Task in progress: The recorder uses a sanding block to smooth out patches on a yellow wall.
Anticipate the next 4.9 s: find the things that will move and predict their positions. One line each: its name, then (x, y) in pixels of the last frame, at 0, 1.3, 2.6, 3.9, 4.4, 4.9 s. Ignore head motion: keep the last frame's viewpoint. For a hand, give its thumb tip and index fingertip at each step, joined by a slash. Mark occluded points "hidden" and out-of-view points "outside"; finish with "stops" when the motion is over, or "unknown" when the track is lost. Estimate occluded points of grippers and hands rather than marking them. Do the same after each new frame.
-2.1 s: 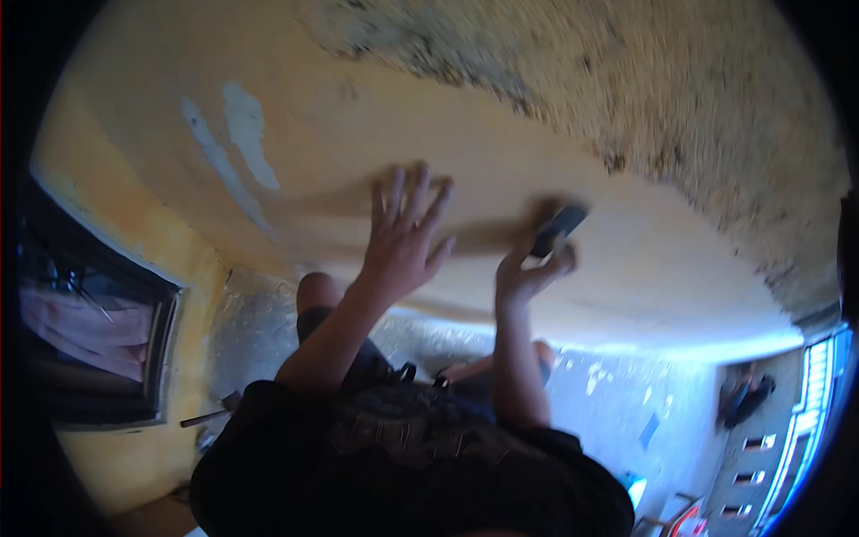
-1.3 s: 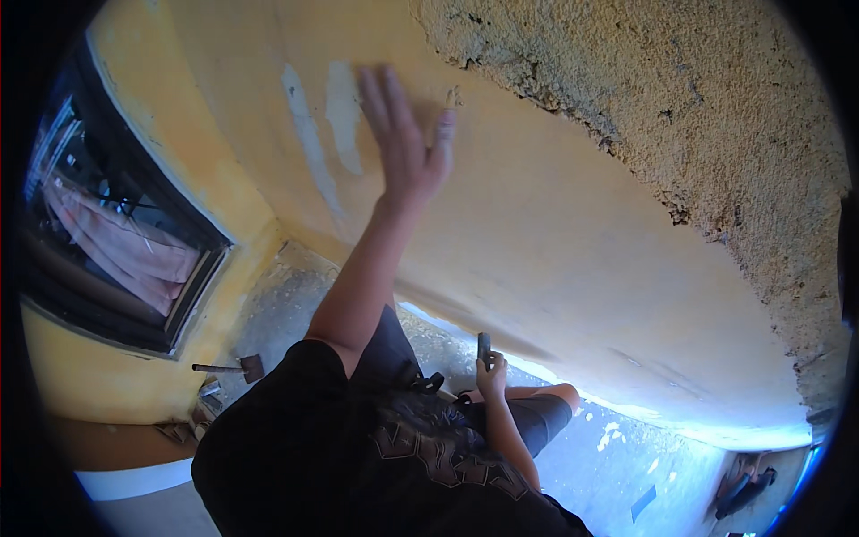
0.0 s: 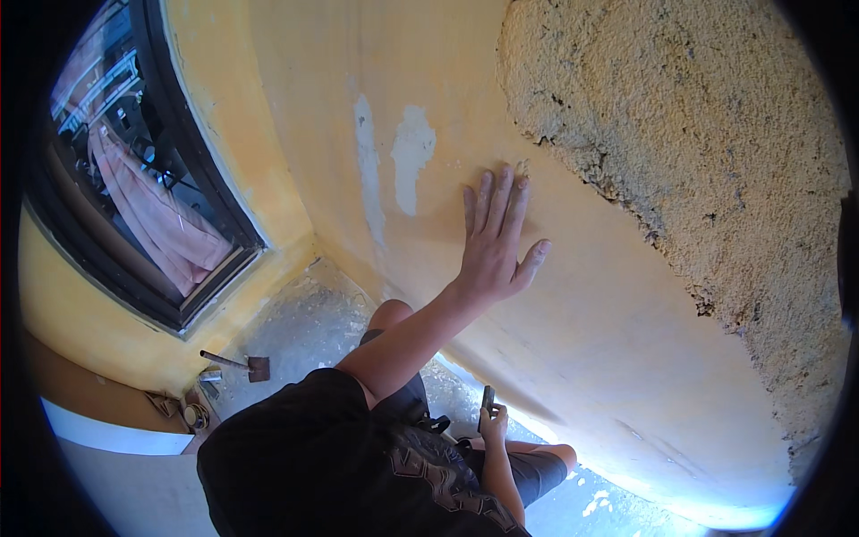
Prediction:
dark sanding block: (486, 405) (679, 376) (694, 412) (702, 408) (712, 383) (703, 360)
left hand: (545, 243)/(517, 180) (577, 302)/(556, 235) (572, 332)/(554, 264) (569, 337)/(561, 281) (533, 338)/(546, 290) (517, 319)/(535, 286)
right hand: (481, 410)/(494, 407) (651, 373)/(676, 384) (678, 410)/(695, 420) (682, 406)/(697, 417) (690, 381)/(707, 392) (675, 360)/(695, 368)

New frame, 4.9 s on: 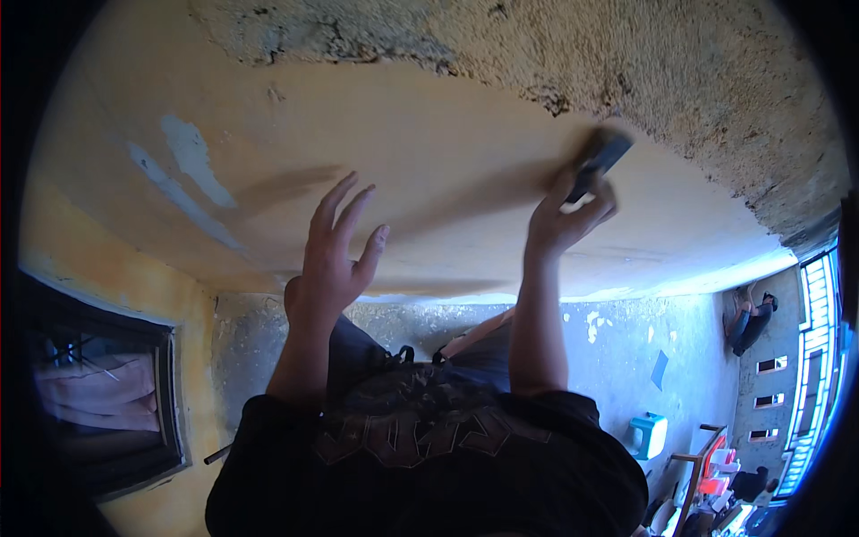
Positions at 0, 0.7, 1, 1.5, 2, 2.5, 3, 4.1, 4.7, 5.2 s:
dark sanding block: (597, 161) (524, 154) (498, 153) (555, 172) (537, 198) (595, 163) (545, 194) (585, 201) (610, 192) (620, 209)
left hand: (377, 229)/(372, 188) (385, 260)/(383, 219) (385, 260)/(382, 218) (381, 278)/(380, 243) (459, 242)/(466, 203) (482, 234)/(478, 170) (478, 231)/(467, 171) (470, 246)/(466, 177) (467, 253)/(463, 181) (465, 243)/(461, 176)
right hand: (567, 175)/(594, 173) (490, 171)/(525, 163) (468, 168)/(507, 164) (523, 185)/(557, 178) (517, 210)/(539, 201) (563, 178)/(594, 168) (522, 211)/(549, 201) (570, 207)/(593, 199) (586, 204)/(611, 197) (598, 217)/(619, 214)

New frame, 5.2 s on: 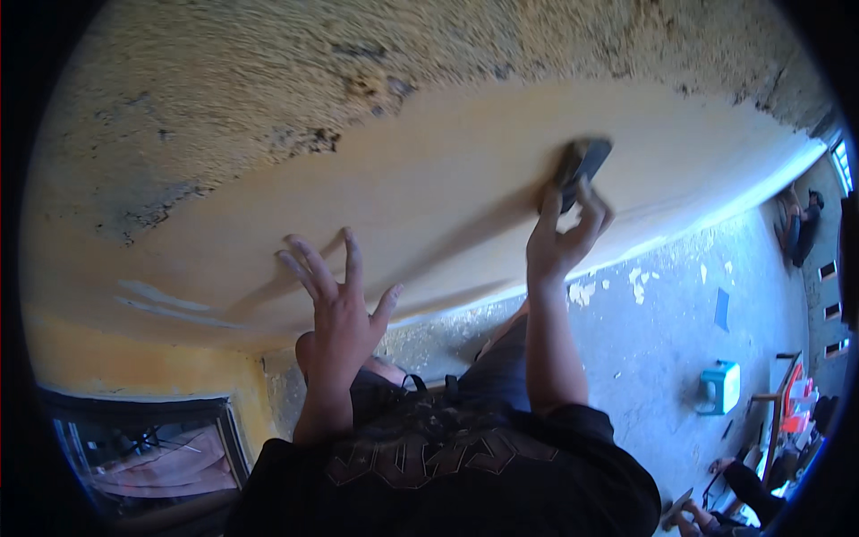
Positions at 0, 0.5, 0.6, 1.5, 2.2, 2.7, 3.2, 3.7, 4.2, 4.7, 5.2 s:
dark sanding block: (578, 172) (628, 123) (589, 169) (539, 253) (474, 302) (474, 313) (477, 321) (439, 325) (432, 322) (432, 329) (439, 330)
right hand: (553, 193)/(578, 180) (594, 149)/(630, 134) (560, 190)/(587, 178) (527, 267)/(555, 255) (472, 318)/(490, 288) (471, 326)/(489, 298) (475, 334)/(491, 306) (440, 340)/(451, 307) (435, 337)/(445, 304) (428, 337)/(440, 307) (424, 334)/(434, 306)

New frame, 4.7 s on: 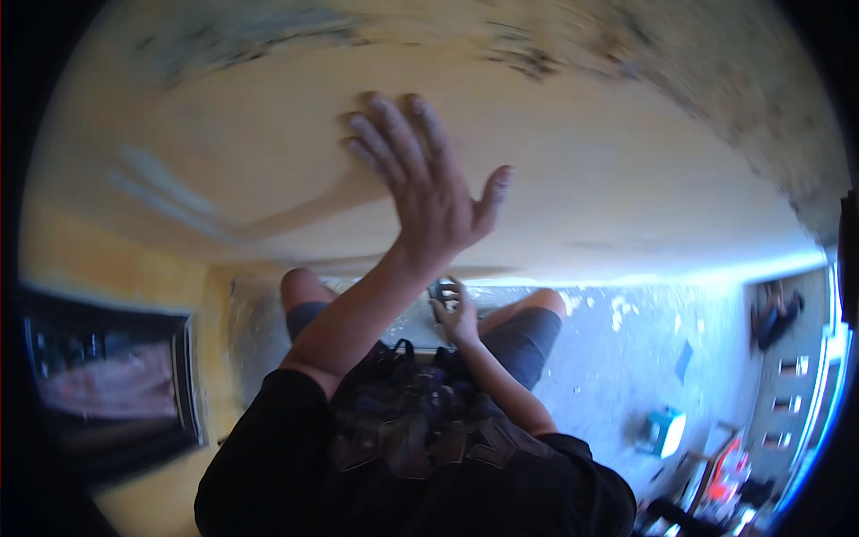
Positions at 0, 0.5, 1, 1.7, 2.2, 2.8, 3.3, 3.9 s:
dark sanding block: (438, 295) (441, 298) (434, 290) (587, 208) (605, 149) (602, 151) (600, 149) (505, 190)
left hand: (510, 173)/(410, 98) (649, 217)/(654, 145) (684, 212)/(719, 184) (415, 173)/(377, 112) (252, 141)/(186, 129) (316, 138)/(227, 90) (434, 167)/(353, 87) (343, 180)/(280, 144)
right hand: (432, 302)/(451, 276) (426, 298)/(443, 274) (430, 298)/(447, 273) (559, 219)/(607, 217) (576, 158)/(619, 156) (573, 163)/(612, 155) (566, 165)/(608, 157) (479, 204)/(507, 196)

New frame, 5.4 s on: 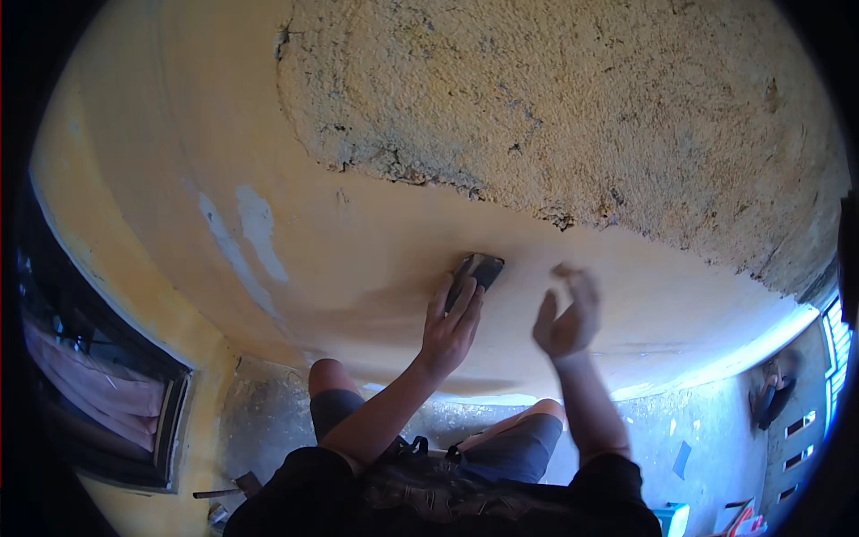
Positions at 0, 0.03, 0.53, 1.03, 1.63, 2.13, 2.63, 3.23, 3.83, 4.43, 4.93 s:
dark sanding block: (474, 281) (473, 280) (429, 263) (398, 235) (409, 230) (407, 254) (421, 210) (401, 241) (362, 184) (395, 255) (380, 218)
left hand: (480, 312)/(477, 290) (478, 311)/(476, 290) (437, 289)/(429, 267) (410, 264)/(404, 239) (424, 258)/(421, 235) (418, 271)/(411, 247) (434, 241)/(427, 216) (416, 265)/(406, 246) (383, 212)/(368, 191) (406, 269)/(398, 253) (397, 242)/(383, 223)
right hand: (546, 292)/(560, 272) (569, 274)/(587, 254) (465, 159)/(470, 93) (489, 189)/(497, 146) stops

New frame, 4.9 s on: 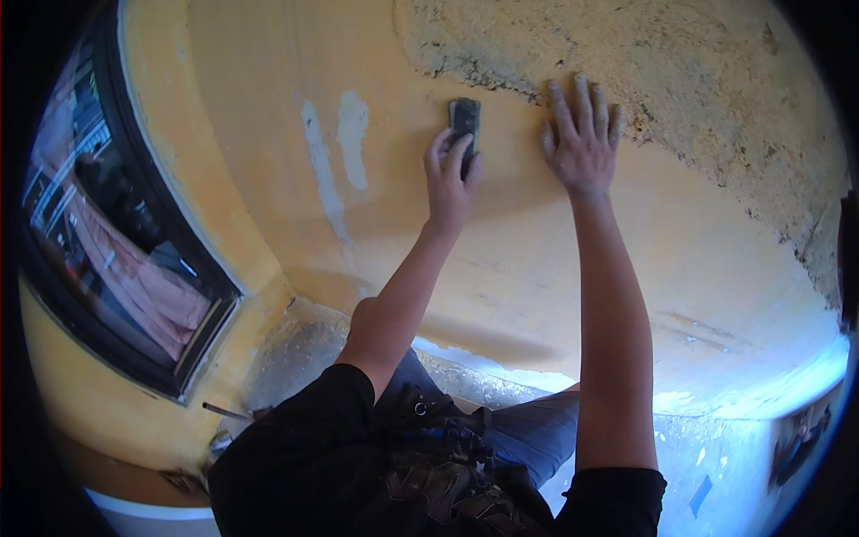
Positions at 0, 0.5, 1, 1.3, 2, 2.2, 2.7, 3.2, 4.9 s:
dark sanding block: (463, 134) (480, 163) (487, 152) (496, 184) (468, 135) (459, 125) (454, 141) (483, 180) (467, 202)
left hand: (475, 158)/(465, 138) (490, 181)/(483, 164) (495, 178)/(492, 161) (502, 204)/(499, 188) (481, 161)/(473, 142) (476, 148)/(466, 128) (468, 150)/(454, 132) (492, 197)/(479, 180) (473, 219)/(449, 198)
right hand: (550, 122)/(551, 84) (550, 121)/(551, 86) (536, 140)/(521, 108) (534, 139)/(518, 107) (536, 138)/(527, 104) (540, 140)/(531, 107) (535, 132)/(527, 94) unknown

